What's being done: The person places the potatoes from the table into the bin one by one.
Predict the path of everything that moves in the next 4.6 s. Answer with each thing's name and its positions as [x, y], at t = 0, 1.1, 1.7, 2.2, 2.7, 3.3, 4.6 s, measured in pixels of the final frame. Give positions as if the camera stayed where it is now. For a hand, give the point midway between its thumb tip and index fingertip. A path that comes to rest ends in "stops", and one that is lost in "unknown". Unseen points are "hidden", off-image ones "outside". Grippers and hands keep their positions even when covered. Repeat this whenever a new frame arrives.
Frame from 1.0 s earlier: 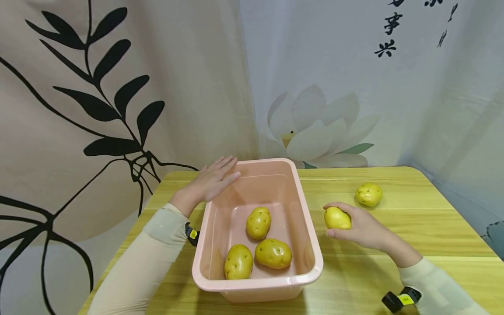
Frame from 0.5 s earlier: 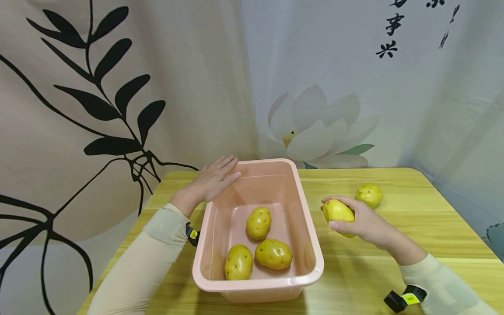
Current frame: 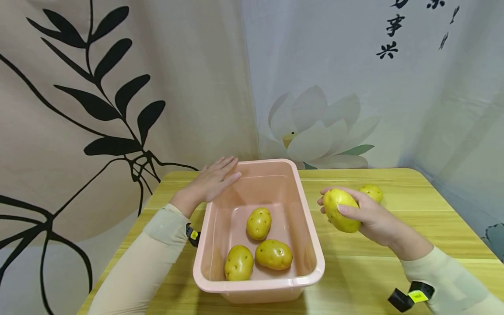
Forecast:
yellow potato: [343, 210] [310, 196] [290, 192] [272, 191] [257, 198] [246, 209] [245, 221]
right hand: [323, 201] [290, 187] [268, 187] [249, 188] [233, 195] [222, 207] [225, 227]

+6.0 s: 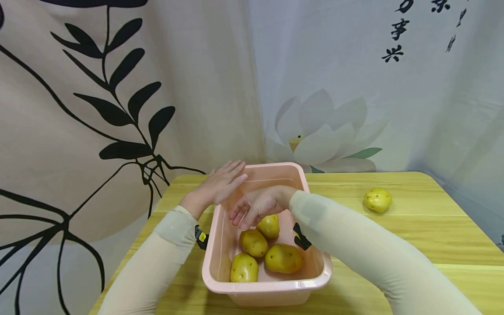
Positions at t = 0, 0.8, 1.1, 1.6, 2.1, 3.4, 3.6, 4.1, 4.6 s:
right hand: [231, 223] [237, 223] [238, 221] [234, 220] [250, 222] [334, 196] [345, 195] [364, 186] [378, 177]

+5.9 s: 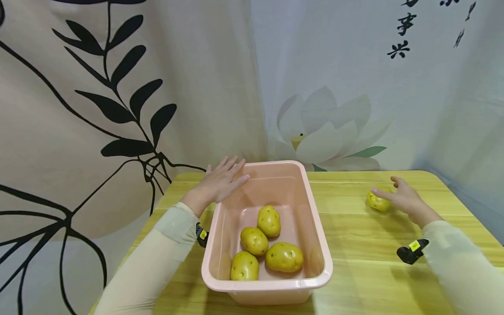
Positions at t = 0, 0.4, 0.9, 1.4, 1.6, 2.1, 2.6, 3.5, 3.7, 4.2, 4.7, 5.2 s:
yellow potato: [380, 200] [380, 200] [376, 193] [374, 194] [375, 194] [374, 197] [370, 204] [358, 211] [355, 214] [351, 226] [349, 222] [349, 220]
right hand: [378, 182] [369, 185] [362, 187] [361, 189] [362, 189] [359, 191] [353, 197] [337, 209] [334, 211] [328, 222] [332, 222] [340, 220]

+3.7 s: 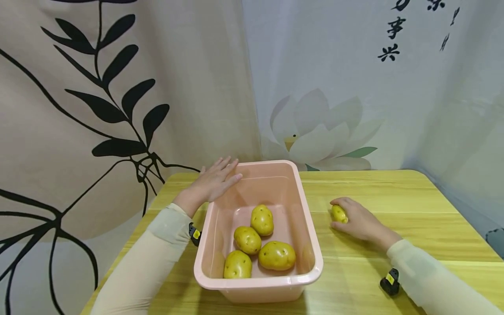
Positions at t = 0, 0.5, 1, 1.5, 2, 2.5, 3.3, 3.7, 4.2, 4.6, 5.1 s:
yellow potato: [340, 215] [335, 225] [336, 224] [339, 222] [336, 219] [335, 218] [333, 213] [335, 206] [337, 208] [337, 203] [336, 197]
right hand: [326, 212] [320, 222] [323, 223] [332, 221] [323, 220] [324, 219] [322, 214] [322, 205] [324, 199] [323, 194] [324, 185]

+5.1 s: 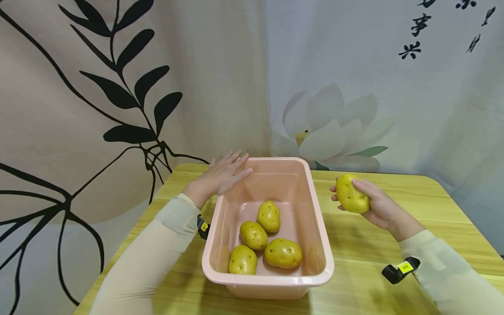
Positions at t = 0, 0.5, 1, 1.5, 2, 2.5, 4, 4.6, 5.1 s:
yellow potato: [353, 194] [354, 189] [349, 179] [339, 174] [324, 174] [306, 167] [281, 173] [275, 188] [276, 195]
right hand: [338, 182] [340, 176] [336, 164] [326, 158] [306, 159] [284, 159] [260, 171] [254, 190] [257, 199]

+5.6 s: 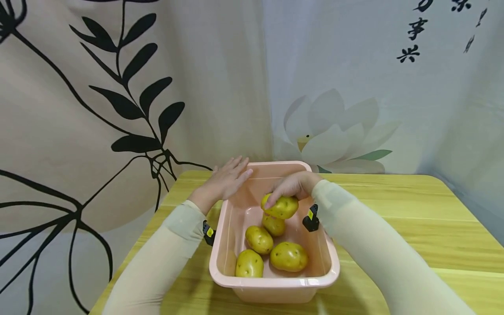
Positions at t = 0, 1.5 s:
yellow potato: [280, 206] [288, 239]

